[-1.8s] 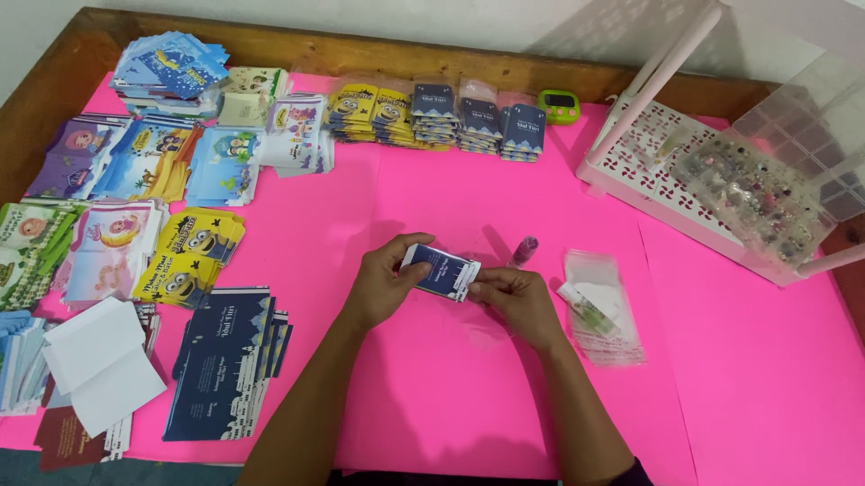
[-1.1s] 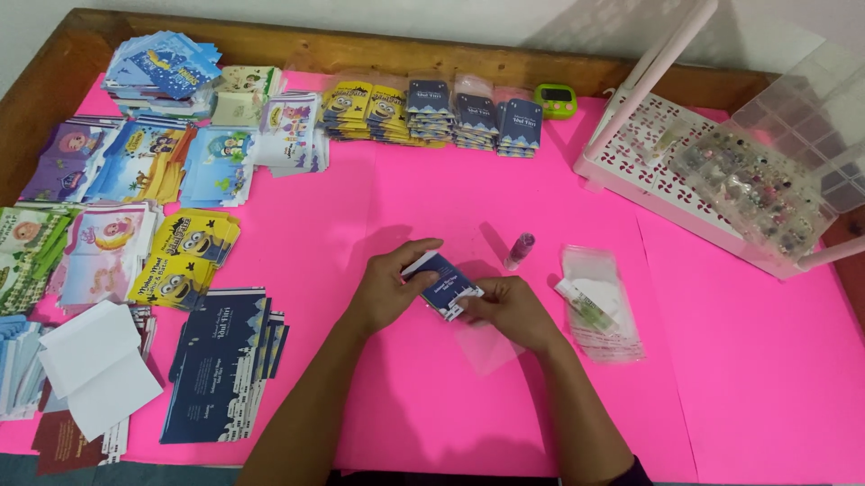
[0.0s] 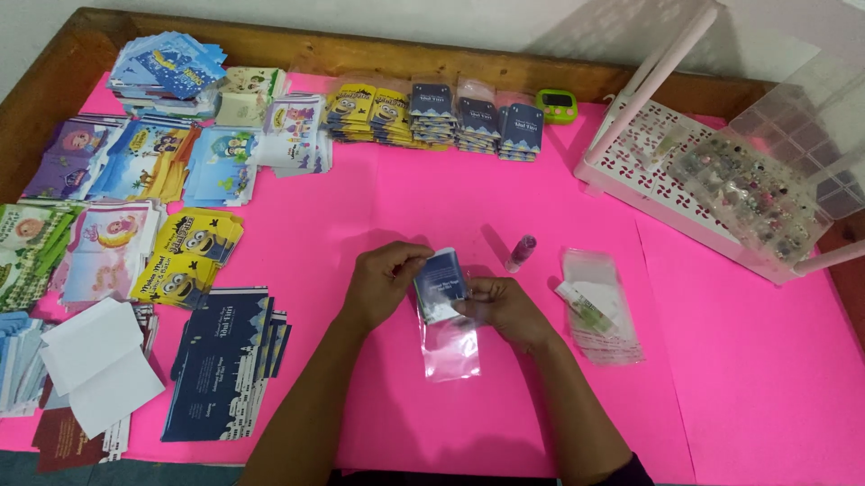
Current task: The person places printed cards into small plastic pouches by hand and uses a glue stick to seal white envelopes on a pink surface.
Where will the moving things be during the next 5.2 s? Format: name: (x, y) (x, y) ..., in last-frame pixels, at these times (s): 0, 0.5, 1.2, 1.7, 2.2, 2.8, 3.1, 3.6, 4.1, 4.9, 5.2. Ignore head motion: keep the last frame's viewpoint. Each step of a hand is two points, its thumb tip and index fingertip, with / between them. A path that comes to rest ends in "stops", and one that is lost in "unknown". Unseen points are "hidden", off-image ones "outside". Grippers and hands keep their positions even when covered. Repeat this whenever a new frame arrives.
bunch of navy printed cards: (442, 286) (443, 291) (450, 304) (451, 321) (451, 319) (454, 327) (441, 316) (455, 326) (461, 333) (451, 317) (451, 317)
clear plastic pouch: (449, 335) (450, 329) (452, 328) (451, 326) (451, 322) (454, 318) (444, 308) (455, 318) (459, 325) (451, 306) (451, 307)
left hand: (421, 259)/(433, 252) (428, 263)/(438, 255) (442, 277)/(441, 275) (449, 295)/(445, 293) (442, 288)/(442, 281) (446, 293)/(444, 286) (439, 278)/(434, 280) (451, 294)/(452, 291) (456, 306)/(459, 289) (451, 286)/(453, 270) (445, 285)/(454, 267)
right hand: (451, 306)/(447, 288) (453, 301)/(450, 284) (442, 312)/(440, 294) (437, 314)/(436, 291) (441, 310)/(440, 284) (461, 275)/(447, 280) (468, 269)/(445, 273) (467, 271)/(450, 272) (466, 272)/(449, 279) (445, 313)/(443, 275) (445, 312)/(443, 268)

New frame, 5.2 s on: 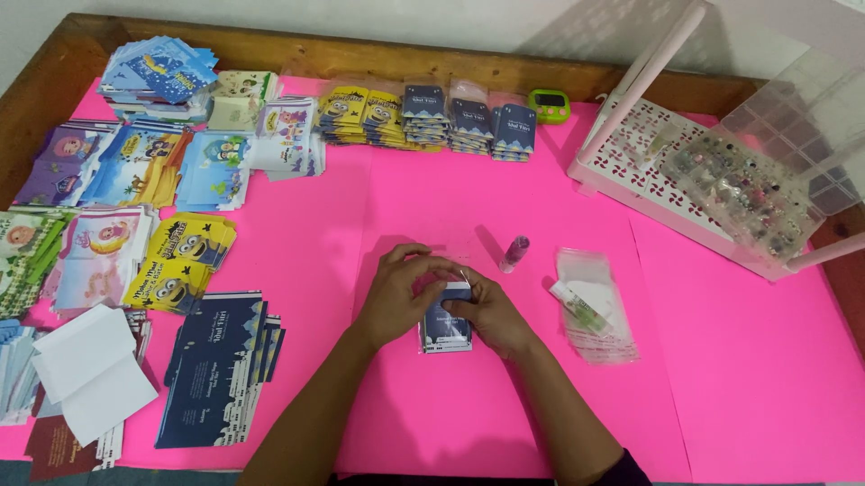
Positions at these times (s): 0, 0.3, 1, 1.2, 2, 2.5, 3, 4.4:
bunch of navy printed cards: (447, 317) (448, 310) (447, 309) (447, 304) (448, 308) (437, 293) (445, 284) (448, 271)
clear plastic pouch: (447, 306) (445, 300) (446, 294) (447, 289) (447, 293) (434, 279) (445, 271) (447, 256)
left hand: (441, 284)/(450, 267) (439, 280)/(442, 272) (438, 280)/(439, 271) (434, 269)/(421, 228) (440, 283)/(443, 271) (432, 266)/(431, 248) (424, 261)/(406, 216) (408, 248)/(388, 216)
right hand: (442, 311)/(439, 268) (439, 308)/(438, 269) (436, 305)/(434, 285) (437, 303)/(436, 288) (433, 304)/(433, 291) (451, 283)/(450, 268) (455, 274)/(455, 269) (463, 276)/(470, 254)

